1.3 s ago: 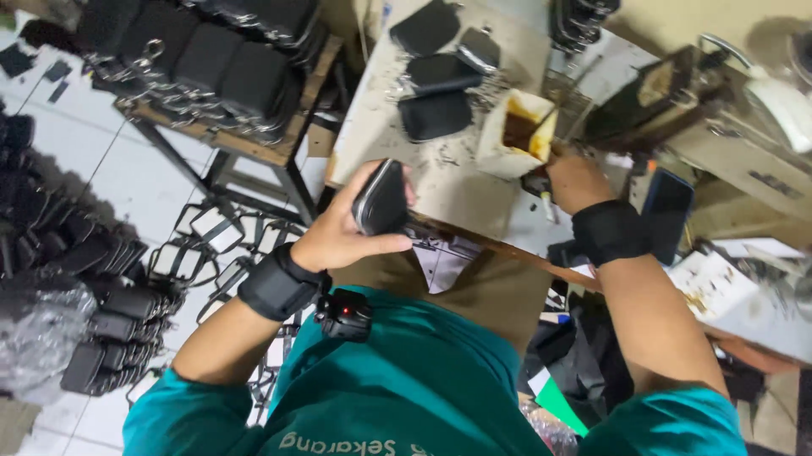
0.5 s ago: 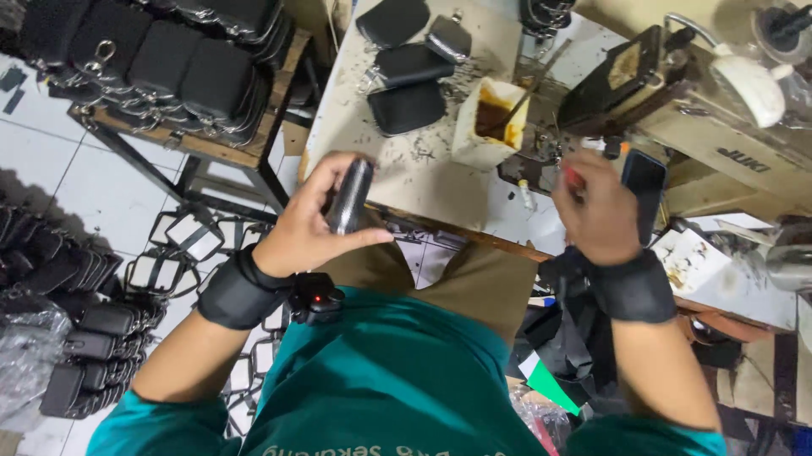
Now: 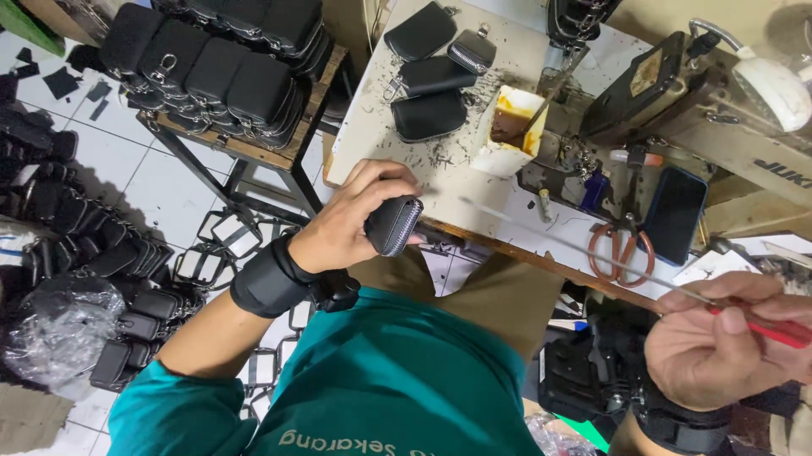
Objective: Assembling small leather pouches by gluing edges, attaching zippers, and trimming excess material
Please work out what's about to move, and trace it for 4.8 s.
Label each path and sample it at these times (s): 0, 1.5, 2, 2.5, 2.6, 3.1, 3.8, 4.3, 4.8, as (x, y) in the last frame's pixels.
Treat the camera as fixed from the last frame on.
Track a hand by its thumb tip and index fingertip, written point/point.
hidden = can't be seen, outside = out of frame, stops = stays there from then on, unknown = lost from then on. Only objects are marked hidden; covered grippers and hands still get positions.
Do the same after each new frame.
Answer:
black leather zip pouch: (393, 224) (402, 218) (399, 215) (397, 215) (398, 215) (410, 214) (404, 198) (431, 216) (462, 231)
long red-handled screwdriver: (641, 272) (533, 254) (519, 255) (513, 261) (514, 262) (493, 251) (583, 194) (556, 178) (555, 175)
left hand: (420, 246)/(418, 193) (393, 203)/(421, 191) (400, 207)/(415, 183) (399, 209)/(414, 182) (396, 210)/(414, 180) (450, 241)/(426, 181) (434, 235)/(414, 170) (451, 247)/(449, 189) (473, 285)/(485, 202)
right hand: (732, 310)/(764, 303) (560, 269)/(565, 267) (546, 272)/(550, 283) (540, 283)/(551, 292) (540, 284)/(548, 295) (519, 278)/(525, 289) (586, 250)/(592, 233) (561, 210)/(571, 191) (489, 216)/(494, 209)

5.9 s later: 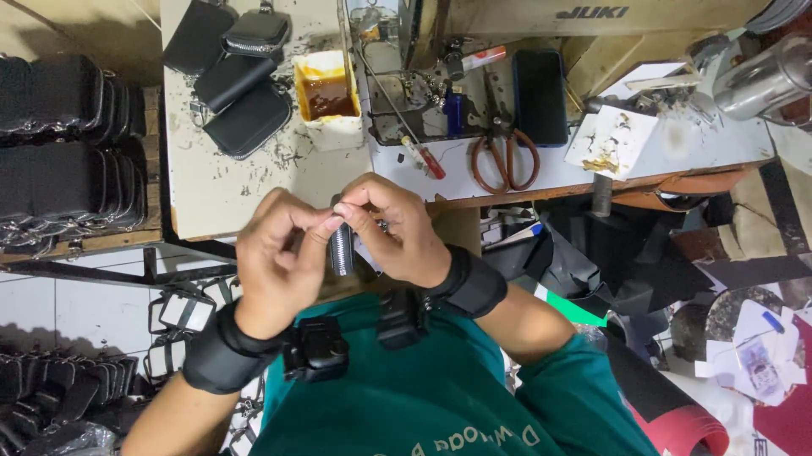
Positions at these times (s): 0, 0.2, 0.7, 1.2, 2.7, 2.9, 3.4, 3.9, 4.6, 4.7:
black leather zip pouch: (340, 247) (344, 238) (292, 221) (293, 227) (296, 233) (295, 233) (282, 242) (268, 245) (263, 248) (262, 249)
small metal zipper slider: hidden hidden hidden hidden (289, 186) (287, 190) (282, 199) (283, 198) (275, 202) (277, 201)
left hand: (337, 215)/(330, 217) (322, 213)/(320, 212) (252, 181)/(252, 185) (274, 196)/(268, 190) (292, 208)/(295, 193) (291, 207)/(294, 193) (271, 214)/(275, 201) (254, 221)/(255, 206) (249, 223)/(249, 209) (250, 226)/(249, 209)
right hand: (344, 203)/(341, 219) (359, 187)/(353, 202) (457, 108)/(454, 100) (444, 101)/(452, 105) (297, 186)/(285, 173) (293, 193)/(280, 176) (295, 203)/(294, 171) (289, 201)/(295, 166) (285, 204)/(288, 171) (287, 205)/(293, 172)

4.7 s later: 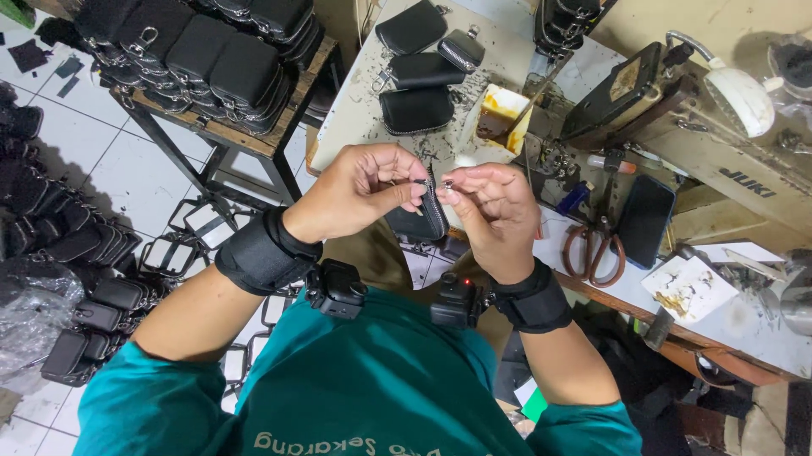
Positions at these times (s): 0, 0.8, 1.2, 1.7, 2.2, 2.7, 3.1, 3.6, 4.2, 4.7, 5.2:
black leather zip pouch: (419, 217) (427, 226) (431, 228) (432, 227) (426, 227) (427, 227) (427, 227) (435, 224) (433, 236) (439, 236) (455, 203)
small metal zipper slider: (447, 186) (437, 192) (441, 192) (443, 191) (441, 189) (441, 188) (438, 186) (439, 184) (442, 202) (444, 207) (443, 185)
left hand: (424, 193)/(429, 180) (428, 202)/(434, 189) (430, 203)/(435, 191) (431, 205)/(439, 192) (430, 204)/(435, 192) (436, 200)/(443, 189) (437, 194)/(446, 186) (436, 181)/(443, 181) (442, 198)/(442, 203) (443, 203)/(443, 209) (441, 184)/(442, 189)
right hand: (453, 193)/(476, 171) (440, 203)/(459, 186) (444, 199)/(457, 185) (449, 200)/(460, 183) (448, 197)/(455, 184) (447, 188)/(445, 180) (445, 189)/(443, 182) (449, 196)/(445, 205) (445, 218)/(449, 224) (446, 218)/(454, 223) (441, 203)/(461, 191)

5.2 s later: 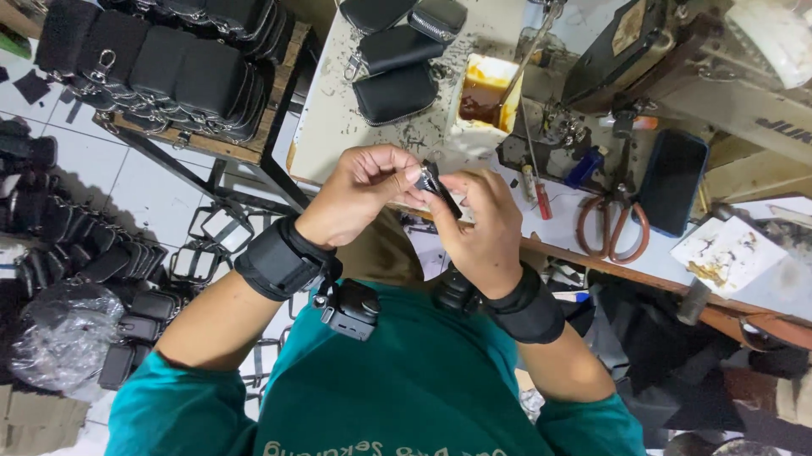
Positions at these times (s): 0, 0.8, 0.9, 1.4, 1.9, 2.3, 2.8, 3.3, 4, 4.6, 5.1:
black leather zip pouch: (439, 193) (433, 198) (433, 199) (431, 202) (424, 194) (426, 192) (431, 193) (443, 209) (436, 214) (440, 181) (441, 170)
small metal zipper slider: (422, 175) (416, 184) (416, 184) (415, 187) (415, 192) (418, 193) (425, 195) (424, 194) (429, 183) (443, 201) (453, 213)
left hand: (420, 173)/(424, 178) (408, 174)/(415, 186) (410, 172)/(415, 184) (410, 177)/(411, 193) (415, 184)/(414, 199) (418, 186)/(417, 202) (425, 190)/(425, 203) (434, 211)/(430, 193) (443, 196)/(437, 182) (447, 206)/(447, 202) (452, 219)/(454, 209)
right hand: (423, 194)/(443, 179) (423, 190)/(428, 176) (423, 190)/(427, 177) (422, 191)/(424, 180) (423, 193)/(424, 188) (426, 193)/(425, 186) (431, 191)/(430, 186) (440, 210)/(443, 191) (434, 223)/(443, 204) (460, 227)/(467, 209) (444, 227)/(454, 201)

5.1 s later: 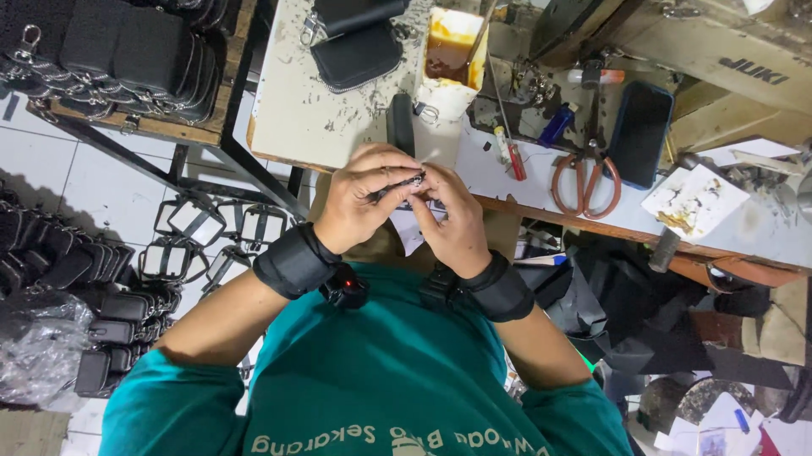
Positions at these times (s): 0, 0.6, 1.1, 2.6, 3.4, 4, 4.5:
black leather zip pouch: (401, 133) (396, 133) (393, 130) (382, 126) (385, 125) (373, 121) (355, 118)
scissors with reddish-brown handles: (589, 156) (593, 152) (593, 158) (480, 200) (570, 169) (557, 181) (557, 181)
small metal zipper slider: (417, 179) (405, 181) (403, 177) (401, 155) (402, 161) (376, 163) (362, 152)
left hand: (417, 185)/(418, 174) (403, 182)/(407, 177) (402, 177)/(405, 174) (397, 158)/(400, 157) (401, 163)/(406, 160) (375, 162)/(381, 159) (349, 144)/(350, 139)
right hand: (411, 194)/(418, 166) (572, 179)/(587, 158) (584, 192)/(600, 171) (479, 228)/(501, 197) (559, 188)/(575, 174) (388, 162)/(384, 158) (358, 155)/(359, 142)

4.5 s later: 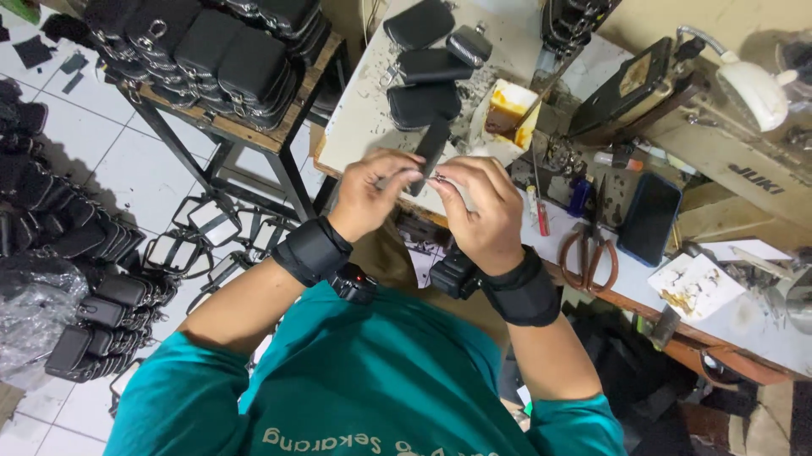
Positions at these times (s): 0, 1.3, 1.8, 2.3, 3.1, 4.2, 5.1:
black leather zip pouch: (429, 152) (421, 133) stops
small metal zipper slider: (438, 177) (420, 166) (426, 164) (430, 163) (434, 168) (431, 165) (439, 160)
left hand: (418, 172)/(418, 168) (414, 177)/(418, 155) (420, 178)/(422, 158) (421, 178)/(422, 160) (428, 182)/(434, 164) (424, 171)/(432, 158) (429, 164)/(439, 159)
right hand: (434, 179)/(438, 169) (422, 170)/(423, 155) (427, 171)/(430, 148) (433, 173)/(437, 150) (449, 165)/(432, 157) (452, 164)/(433, 153) (457, 153)/(438, 147)

